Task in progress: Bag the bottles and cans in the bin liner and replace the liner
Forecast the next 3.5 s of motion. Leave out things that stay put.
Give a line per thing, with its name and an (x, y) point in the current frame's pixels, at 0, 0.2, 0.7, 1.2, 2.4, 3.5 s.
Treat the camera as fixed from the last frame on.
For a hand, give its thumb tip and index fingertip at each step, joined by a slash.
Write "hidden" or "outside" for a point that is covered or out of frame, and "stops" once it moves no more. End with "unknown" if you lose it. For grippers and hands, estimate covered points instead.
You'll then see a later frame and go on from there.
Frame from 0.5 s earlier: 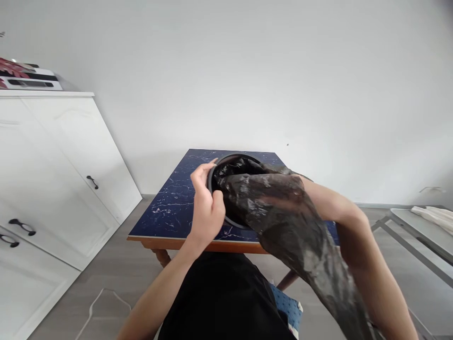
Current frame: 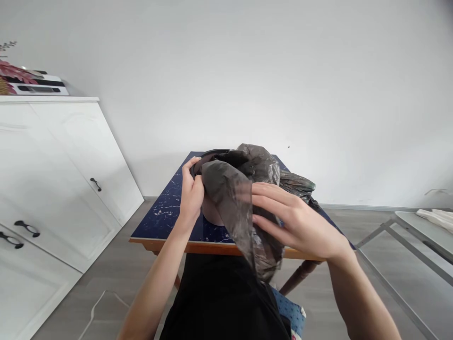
small round waste bin with black rim: (221, 187) (219, 188) (220, 198) stops
translucent black bin liner: (242, 196) (231, 190) (236, 183) (226, 180) (220, 175) (215, 178)
left hand: (200, 175)/(199, 160) (198, 168)/(195, 158) (231, 186)/(241, 183) (191, 184)/(189, 194) (164, 146)/(162, 153) (178, 143)/(178, 154)
right hand: (254, 217)/(235, 200) (244, 221)/(228, 208) (233, 224)/(222, 217) (239, 210)/(229, 204) (254, 142)/(254, 148) (245, 142)/(248, 150)

